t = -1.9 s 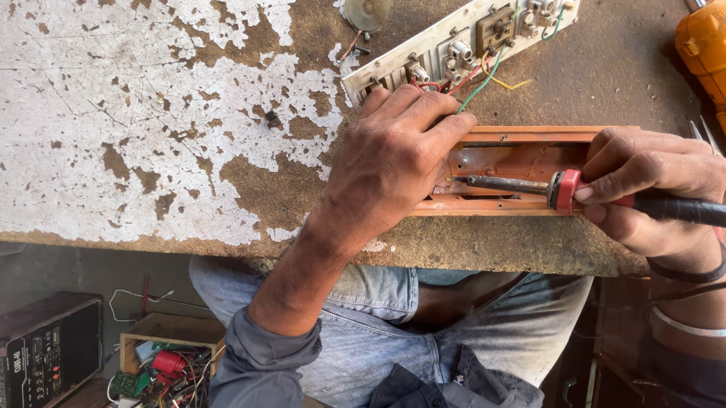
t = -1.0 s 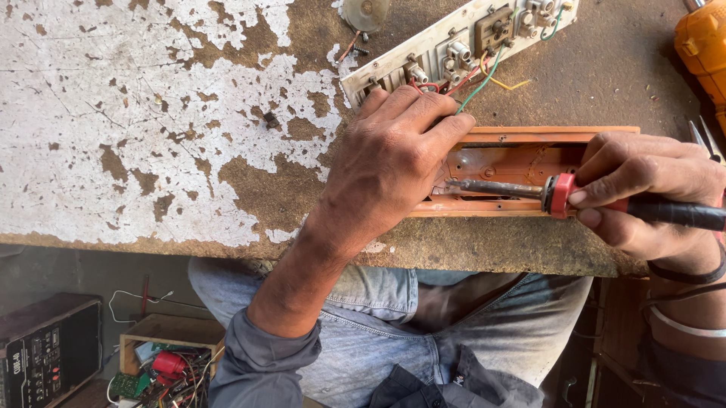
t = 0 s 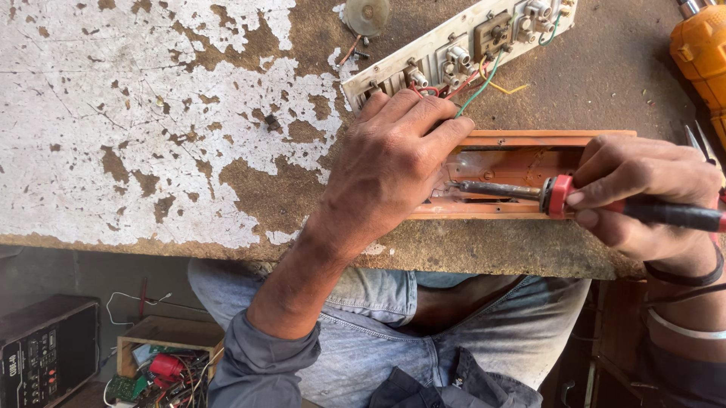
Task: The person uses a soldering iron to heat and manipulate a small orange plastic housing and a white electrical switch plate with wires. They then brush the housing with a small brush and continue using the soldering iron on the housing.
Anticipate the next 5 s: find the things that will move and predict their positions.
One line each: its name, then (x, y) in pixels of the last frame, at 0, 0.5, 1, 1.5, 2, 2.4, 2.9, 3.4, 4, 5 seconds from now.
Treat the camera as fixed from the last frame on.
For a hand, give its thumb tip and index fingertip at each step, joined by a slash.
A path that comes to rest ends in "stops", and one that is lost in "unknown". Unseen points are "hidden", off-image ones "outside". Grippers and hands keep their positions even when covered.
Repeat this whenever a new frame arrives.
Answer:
soldering iron with red and black handle: (559, 196) (563, 194) (562, 197) (561, 195) (604, 190) (609, 193) (578, 199) (564, 198) stops
left hand: (452, 152)/(466, 121) (447, 152)/(467, 122) (454, 148)/(469, 120) (451, 153)/(467, 121) (463, 165)/(468, 121) (461, 192)/(474, 118) (464, 155)/(472, 120) (454, 152)/(467, 117) (457, 154)/(466, 113) (458, 156)/(468, 115)
right hand: (575, 208)/(585, 200) (577, 206)/(588, 198) (577, 210)/(586, 200) (574, 207)/(582, 196) (630, 206)/(634, 194) (634, 209)/(636, 196) (593, 211)/(602, 201) (582, 210)/(588, 202) stops

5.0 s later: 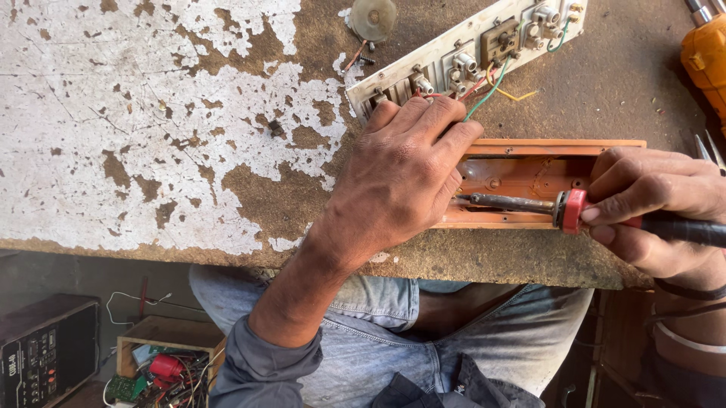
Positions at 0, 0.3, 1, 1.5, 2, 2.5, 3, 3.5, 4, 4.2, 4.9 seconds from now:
soldering iron with red and black handle: (573, 211) (575, 208) (569, 209) (571, 206) (571, 211) (573, 193) (563, 192) (559, 191) (561, 193) (564, 193) (569, 200)
right hand: (588, 224)/(596, 217) (589, 224)/(597, 214) (580, 220)/(587, 212) (589, 223)/(595, 212) (597, 227)/(593, 212) (595, 210)/(597, 199) (579, 209)/(587, 194) (571, 212)/(580, 199) (574, 213)/(584, 200) (576, 212)/(586, 200) (580, 211)/(590, 202)

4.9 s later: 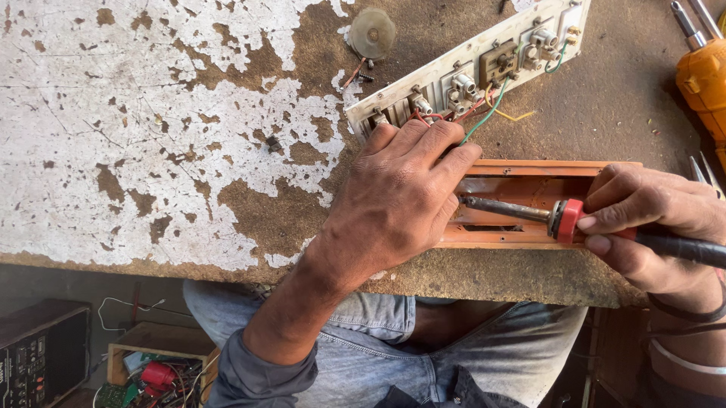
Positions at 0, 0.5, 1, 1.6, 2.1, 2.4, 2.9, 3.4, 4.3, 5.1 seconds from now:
soldering iron with red and black handle: (569, 222) (564, 227) (567, 224) (567, 223) (565, 225) (566, 227) (566, 225) (568, 221) (563, 215) (557, 211)
right hand: (581, 234)/(591, 225) (581, 239)/(589, 231) (581, 238)/(590, 228) (579, 238)/(588, 229) (576, 237)/(586, 227) (579, 238)/(589, 231) (581, 236)/(589, 230) (582, 235)/(587, 227) (578, 231)/(584, 217) (573, 227)/(578, 214)

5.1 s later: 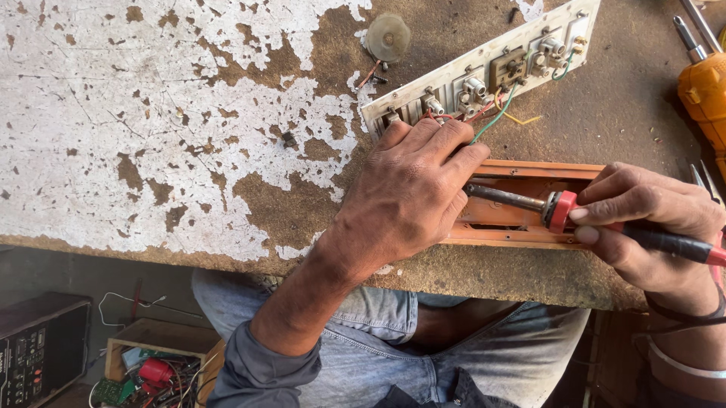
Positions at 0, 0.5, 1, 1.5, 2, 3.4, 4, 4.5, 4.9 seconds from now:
soldering iron with red and black handle: (563, 212) (572, 221) (573, 224) (572, 227) (571, 228) (579, 227) stops
right hand: (578, 228)/(583, 216) (582, 234)/(592, 225) (586, 238)/(593, 229) (586, 243)/(593, 232) (585, 244)/(592, 233) (599, 245)/(600, 231) stops

